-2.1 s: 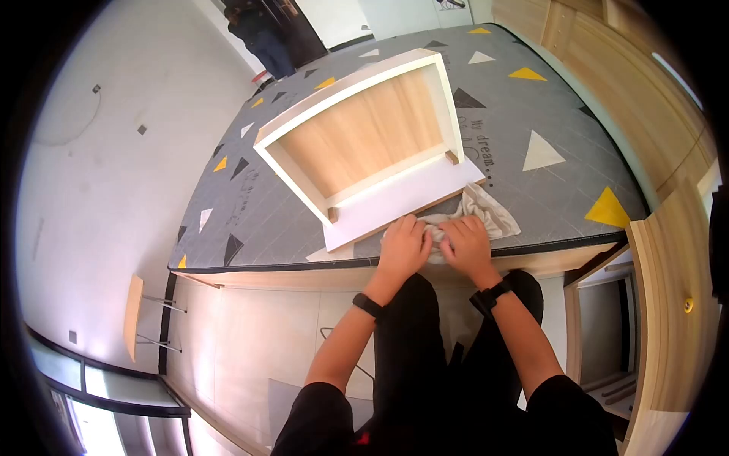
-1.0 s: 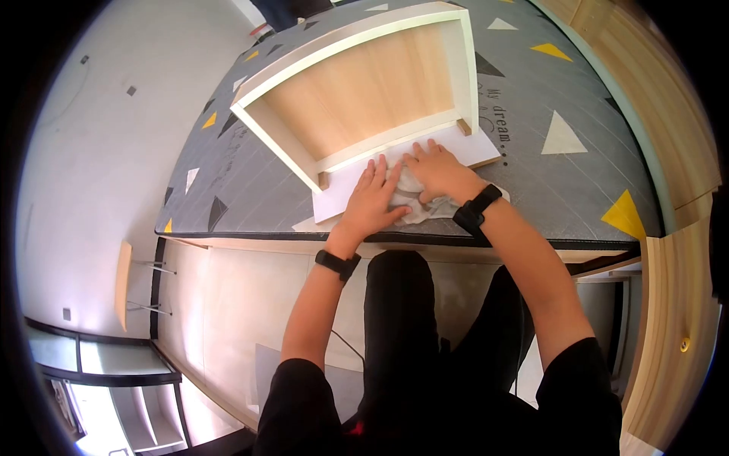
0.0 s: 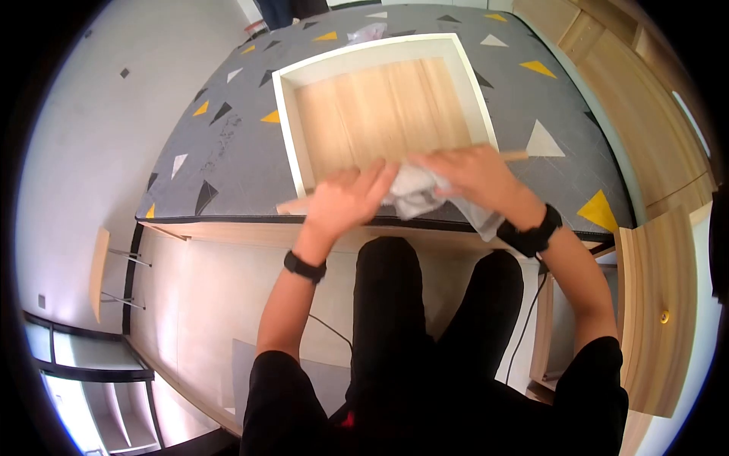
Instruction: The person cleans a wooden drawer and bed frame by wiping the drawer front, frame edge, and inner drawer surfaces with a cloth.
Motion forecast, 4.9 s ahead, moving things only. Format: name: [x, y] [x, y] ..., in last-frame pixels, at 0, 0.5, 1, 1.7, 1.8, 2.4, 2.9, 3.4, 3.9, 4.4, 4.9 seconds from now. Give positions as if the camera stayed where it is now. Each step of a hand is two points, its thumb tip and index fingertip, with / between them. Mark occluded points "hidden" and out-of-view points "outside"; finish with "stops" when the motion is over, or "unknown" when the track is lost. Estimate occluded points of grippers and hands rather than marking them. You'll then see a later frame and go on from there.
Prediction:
wooden drawer with yellow knob: [385, 120] [379, 113] [393, 135] stops
light grey cleaning cloth: [421, 190] [391, 138] [403, 169] [404, 183] [405, 179] [403, 182] [402, 185] [397, 205] [408, 257] [413, 304] [405, 275]
left hand: [370, 173]/[389, 147] [380, 162]/[382, 130] [390, 187]/[389, 164] [395, 195]/[392, 178] [394, 197]/[393, 180] [398, 202]/[395, 184] [391, 197]/[384, 179] [383, 209]/[381, 193] [384, 262]/[392, 254] [366, 283]/[377, 278] [368, 271]/[380, 257]
right hand: [435, 181]/[413, 148] [405, 152]/[401, 118] [413, 180]/[411, 151] [418, 180]/[399, 146] [419, 182]/[400, 147] [401, 182]/[402, 146] [413, 183]/[405, 143] [403, 209]/[398, 169] [432, 255]/[406, 239] [425, 289]/[413, 265] [446, 255]/[451, 243]

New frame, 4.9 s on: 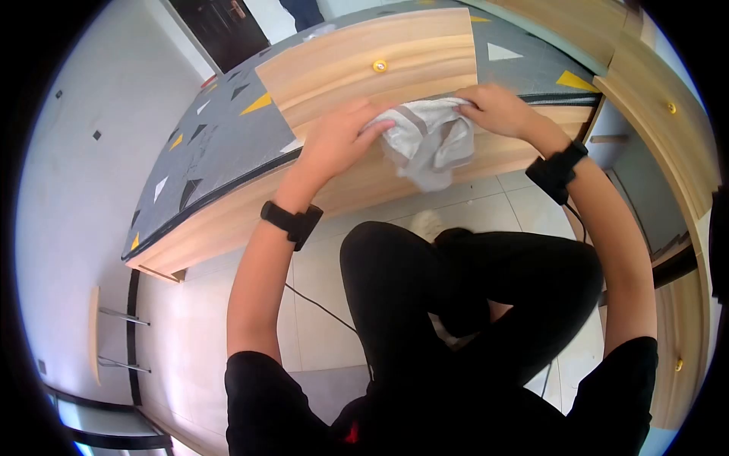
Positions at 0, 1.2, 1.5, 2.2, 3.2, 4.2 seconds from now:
wooden drawer with yellow knob: [370, 67] [370, 67] [370, 67] [364, 80] [367, 72] [367, 72]
light grey cleaning cloth: [428, 137] [641, 262] [508, 21] [403, 44] [415, 82] [388, 78]
left hand: [386, 121]/[394, 103] [551, 219]/[604, 210] [418, 52]/[451, 28] [385, 42]/[363, 14] [375, 112]/[389, 90] [372, 96]/[371, 69]

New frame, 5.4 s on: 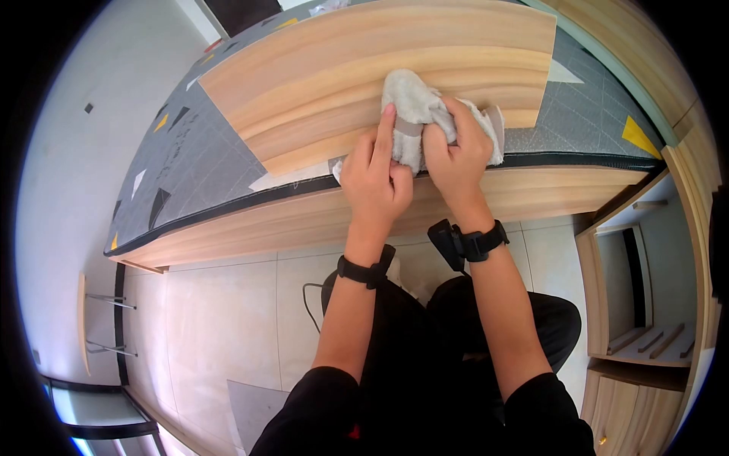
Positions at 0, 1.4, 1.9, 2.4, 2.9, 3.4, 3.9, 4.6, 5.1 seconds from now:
light grey cleaning cloth: [419, 120] [441, 169] [454, 237] [470, 182] [452, 197] [470, 199] [481, 203] [476, 217] [452, 200]
left hand: [386, 160]/[386, 103] [401, 205]/[401, 177] [439, 233]/[447, 215] [450, 219]/[436, 181] [436, 207]/[442, 190] [455, 224]/[468, 206] [479, 245]/[475, 216] [429, 242]/[441, 219] [449, 212]/[448, 191]
right hand: [434, 119]/[437, 96] [428, 190]/[422, 174] [467, 238]/[469, 225] [498, 202]/[513, 176] [467, 223]/[461, 206] [480, 219]/[477, 205] [474, 223]/[483, 202] [501, 218]/[498, 206] [467, 230]/[463, 207]

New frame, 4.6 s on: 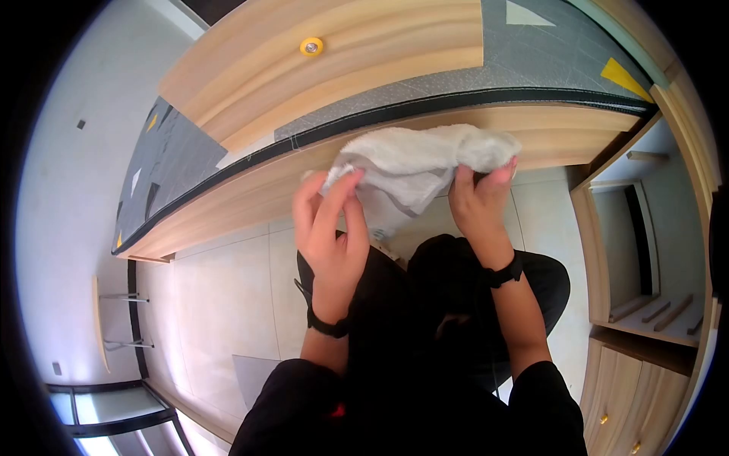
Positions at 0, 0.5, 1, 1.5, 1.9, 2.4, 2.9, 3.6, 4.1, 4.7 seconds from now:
light grey cleaning cloth: [412, 162] [415, 154] [425, 164] [429, 159] [441, 165] [423, 180] [423, 190] [449, 167] [437, 183] [443, 172]
left hand: [352, 191]/[352, 164] [412, 166]/[408, 146] [426, 182]/[414, 156] [423, 180]/[417, 156] [442, 202]/[434, 168] [391, 176]/[403, 180] [402, 174]/[419, 188] [409, 194]/[411, 178] [411, 203]/[414, 186] [406, 190]/[407, 158]
right hand: [455, 164]/[447, 151] [436, 184]/[428, 161] [429, 189]/[431, 173] [445, 176]/[451, 160] [441, 179]/[453, 161] [446, 182]/[444, 165] [451, 170]/[453, 167] [483, 157]/[488, 133] [454, 181]/[454, 162] [481, 166]/[493, 138]

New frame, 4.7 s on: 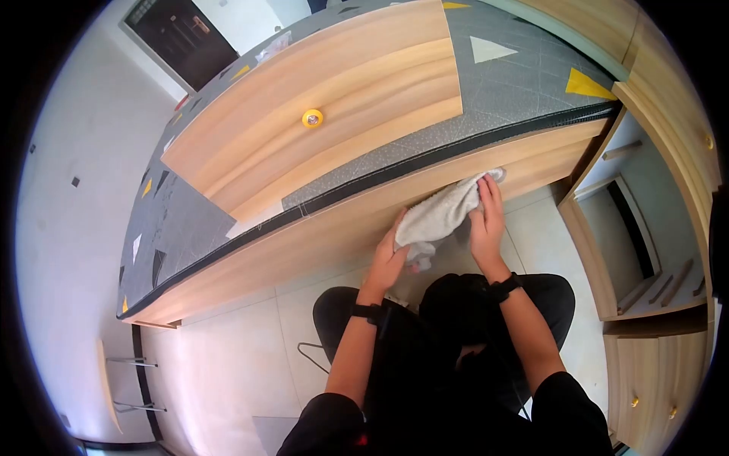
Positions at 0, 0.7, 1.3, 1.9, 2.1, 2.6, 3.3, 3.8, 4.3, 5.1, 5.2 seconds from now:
light grey cleaning cloth: [440, 217] [441, 218] [432, 233] [431, 230] [435, 232] [453, 228] [422, 244] [434, 237] [439, 233] [465, 199] [466, 192]
left hand: [408, 240]/[404, 209] [421, 249]/[419, 236] [401, 237]/[407, 234] [399, 242]/[396, 238] [400, 240]/[400, 234] [412, 240]/[411, 235] [401, 241]/[400, 237] [399, 245]/[391, 239] [410, 241]/[403, 234] [420, 242]/[417, 231] [415, 247]/[411, 237]
right hand: [473, 205]/[479, 177] [455, 217]/[453, 195] [460, 215]/[462, 212] [457, 225]/[456, 218] [457, 227]/[459, 222] [492, 184]/[500, 169] [436, 233]/[438, 239] [476, 205]/[463, 200] [474, 202]/[459, 195] [536, 174]/[530, 159] [536, 128]/[530, 105]

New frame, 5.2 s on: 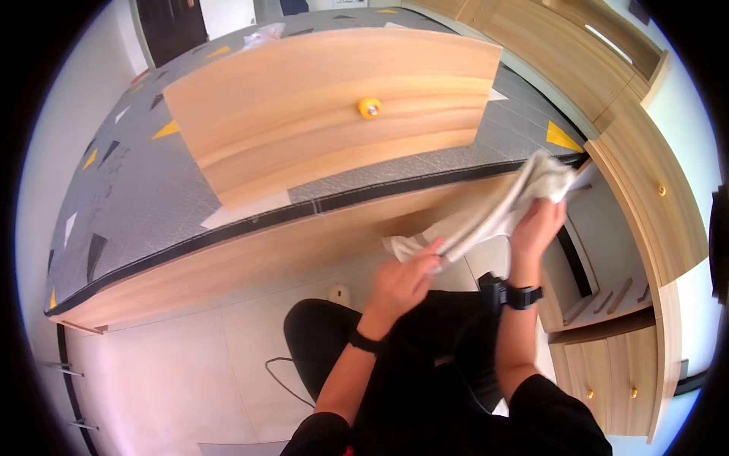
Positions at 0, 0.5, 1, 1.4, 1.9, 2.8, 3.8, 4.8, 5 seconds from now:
wooden drawer with yellow knob: [339, 112] [338, 112] [352, 103] [356, 127] [349, 130] [343, 129] [331, 103] [323, 85] [323, 84]
light grey cleaning cloth: [496, 214] [360, 104] [380, 102] [427, 209] [406, 242] [403, 222] [392, 199] [382, 183] [381, 183]
left hand: [435, 259]/[439, 249] [348, 108]/[335, 31] [355, 97]/[337, 39] [358, 220]/[384, 178] [340, 232]/[361, 217] [330, 236]/[358, 203] [332, 192]/[344, 152] [349, 169]/[314, 138] [331, 185]/[310, 144]
right hand: [555, 175]/[552, 157] [405, 30]/[420, 29] [450, 57]/[462, 49] [473, 198]/[503, 155] [428, 246]/[455, 202] [427, 226]/[451, 189] [442, 171]/[435, 147] [431, 145]/[426, 123] [430, 152]/[430, 129]

